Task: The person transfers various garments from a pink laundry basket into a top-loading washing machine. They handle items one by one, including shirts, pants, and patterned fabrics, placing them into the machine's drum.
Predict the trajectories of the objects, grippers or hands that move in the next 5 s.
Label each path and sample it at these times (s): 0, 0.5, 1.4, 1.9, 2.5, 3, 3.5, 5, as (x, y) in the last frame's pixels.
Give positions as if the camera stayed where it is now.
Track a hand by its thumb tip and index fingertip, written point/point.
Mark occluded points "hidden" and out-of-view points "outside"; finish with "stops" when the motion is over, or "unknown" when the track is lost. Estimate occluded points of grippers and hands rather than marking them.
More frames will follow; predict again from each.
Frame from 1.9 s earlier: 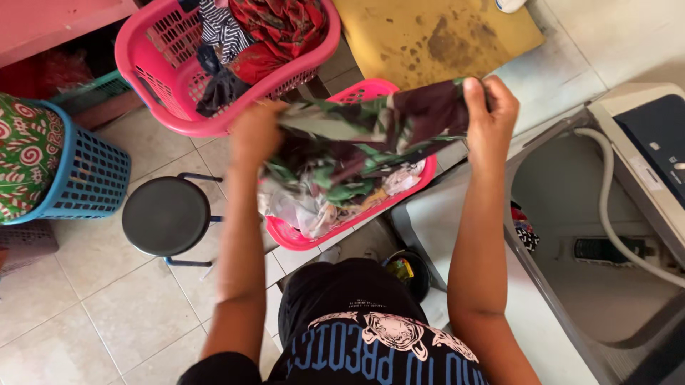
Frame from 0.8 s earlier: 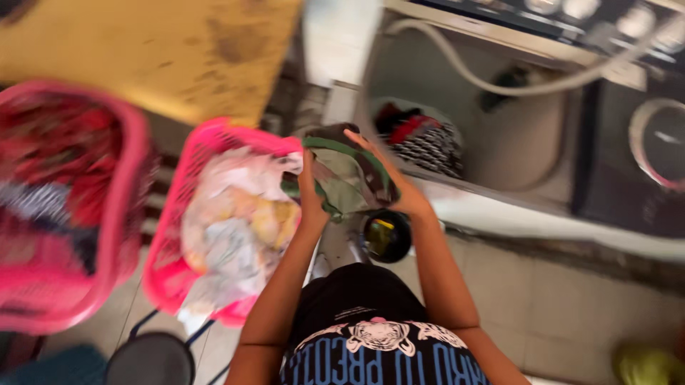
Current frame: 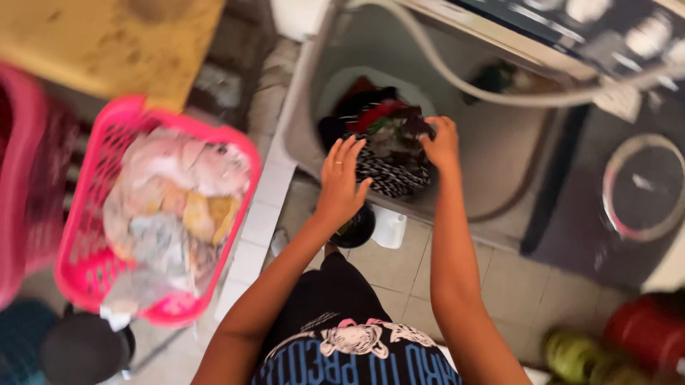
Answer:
pale blue-white printed garment: (155, 257) (155, 257) (114, 275) (124, 271) (192, 220) (303, 186) (347, 191) (396, 130)
left hand: (369, 180)/(360, 141) (232, 224)/(206, 216) (68, 300)/(25, 278) (46, 283)/(46, 268) (114, 232)/(38, 221) (244, 218)/(243, 199) (311, 191)/(306, 167) (378, 137)/(392, 115)
right hand: (421, 137)/(427, 119) (234, 220)/(221, 204) (104, 260)/(109, 244) (87, 269)/(85, 230) (223, 193)/(212, 178) (331, 189)/(362, 146) (432, 151)/(438, 150) (410, 144)/(423, 128)

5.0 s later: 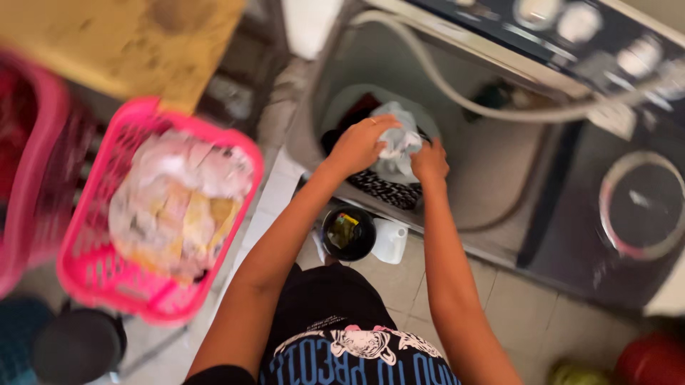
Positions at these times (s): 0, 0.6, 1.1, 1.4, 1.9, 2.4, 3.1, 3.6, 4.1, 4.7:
pale blue-white printed garment: (397, 139) (367, 164) stops
yellow and pink tie-dye garment: (171, 219) (171, 219) (188, 234) (188, 240) (274, 189) (191, 204) (451, 161) (442, 118) (392, 140) (367, 165)
left hand: (382, 144)/(395, 123) (222, 248)/(213, 233) (220, 243)/(217, 236) (185, 261)/(147, 245) (199, 236)/(191, 222) (87, 222)/(46, 174) (343, 192)/(335, 160) (500, 142)/(491, 73) (401, 154)/(401, 130) (217, 225)/(206, 218)
right hand: (410, 153)/(422, 139) (228, 253)/(211, 233) (215, 256)/(213, 227) (188, 245)/(183, 239) (304, 179)/(295, 155) (187, 245)/(186, 187) (556, 205)/(549, 193) (453, 135)/(484, 112) (411, 135)/(427, 116) (248, 233)/(237, 216)

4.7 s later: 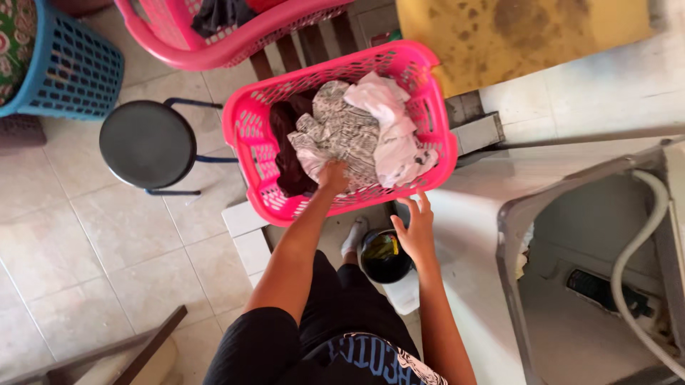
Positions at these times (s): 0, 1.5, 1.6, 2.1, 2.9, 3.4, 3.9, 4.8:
beige and black patterned garment: (340, 137) (595, 294) (658, 340) (650, 316) (524, 253) stops
pale pink shirt: (394, 128) (394, 128) (394, 128) (394, 128) (394, 128) (373, 175) (370, 182) (584, 290)
left hand: (353, 173)/(350, 159) (549, 311)/(618, 244) (549, 288)/(602, 256) (654, 307)/outside (405, 178)/(402, 175) (380, 208)/(369, 201) (343, 198)/(344, 163) (564, 352)/(634, 299)
right hand: (394, 216)/(403, 198) (646, 317)/outside outside outside (441, 220)/(445, 206) (386, 196)/(395, 179) (399, 204)/(395, 184) (608, 326)/(667, 318)

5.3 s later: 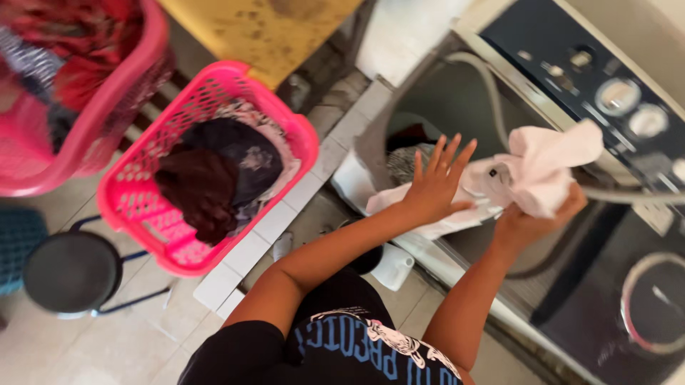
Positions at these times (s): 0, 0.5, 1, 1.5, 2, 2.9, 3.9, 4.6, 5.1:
pale pink shirt: (514, 176) (362, 165) hidden hidden hidden hidden hidden hidden hidden
dark brown garment: (198, 190) (198, 190) (176, 193) (192, 201) (316, 215) (407, 213) (437, 193) stops
dark navy printed garment: (241, 158) (241, 158) (241, 158) (241, 158) (241, 158) (241, 158) (241, 158) (215, 156) (204, 177)
left hand: (473, 207)/(467, 144) (295, 197)/(271, 176) (200, 201)/(188, 195) (177, 229)/(168, 217) (269, 227)/(274, 186) (458, 170)/(464, 152) (350, 180)/(353, 163) (216, 181)/(215, 178) (181, 210)/(177, 202)
right hand: (518, 191)/(567, 183) (302, 180)/(295, 161) (243, 225)/(236, 207) (200, 201)/(200, 181) (287, 237)/(272, 199) (471, 212)/(497, 182) (371, 164)/(379, 146) (255, 210)/(251, 189) (198, 190)/(212, 155)

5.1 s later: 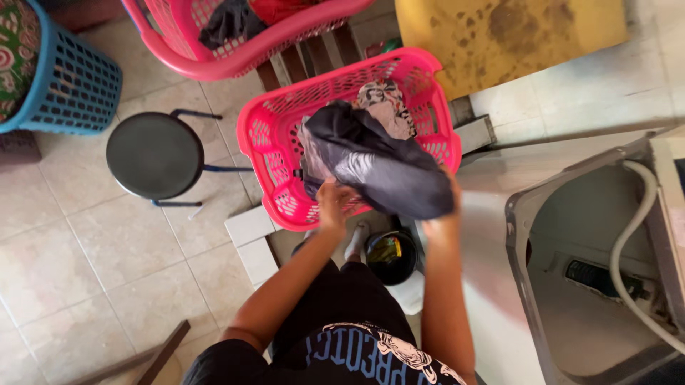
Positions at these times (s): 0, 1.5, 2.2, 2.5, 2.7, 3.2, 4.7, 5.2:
dark navy printed garment: (377, 160) outside outside (588, 266) (563, 256) stops
light grey garment: hidden (402, 164) (402, 164) (402, 164) (402, 164) (335, 142) (417, 137) (508, 166)
left hand: (364, 187)/(351, 173) outside (649, 295)/outside (597, 277)/(630, 255) (568, 254)/(593, 225) (360, 179)/(363, 163) (422, 175)/(413, 112) (459, 105)/(480, 95)
right hand: (415, 187)/(437, 161) (567, 264)/(589, 233) outside (598, 277)/(621, 265) (596, 251)/(614, 242) (407, 199)/(410, 179) (487, 146)/(481, 143) outside

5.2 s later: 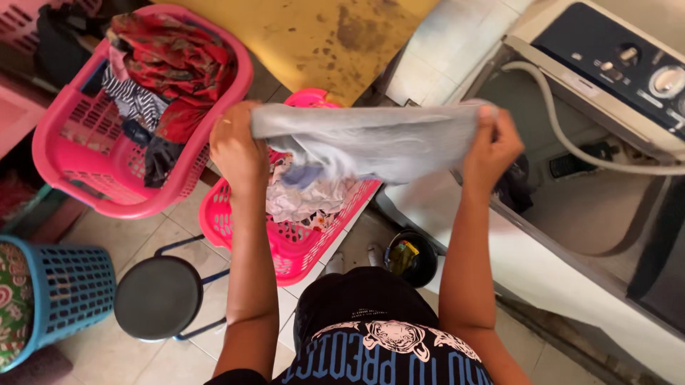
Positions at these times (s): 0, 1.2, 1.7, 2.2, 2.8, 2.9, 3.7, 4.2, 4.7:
light grey garment: (369, 141) (517, 162) (495, 194) stops
small white garment: (300, 201) (300, 201) (300, 201) (277, 191) (311, 199) (350, 190) (515, 157) (550, 178) (463, 184)
left hand: (254, 129)/(256, 115) (522, 196)/(523, 150) (380, 191)/(365, 179) (301, 183)/(303, 190) (314, 218)/(286, 202) (314, 212)/(300, 193) (505, 202)/(515, 167) (492, 202)/(495, 165) (335, 220)/(325, 207)
right hand: (480, 104)/(481, 118) (538, 180)/(554, 172) (393, 183)/(391, 169) (337, 215)/(330, 198) (357, 185)/(351, 174) (398, 160)/(396, 151) (513, 181)/(521, 171) (543, 186)/(548, 185) (346, 206)/(343, 186)

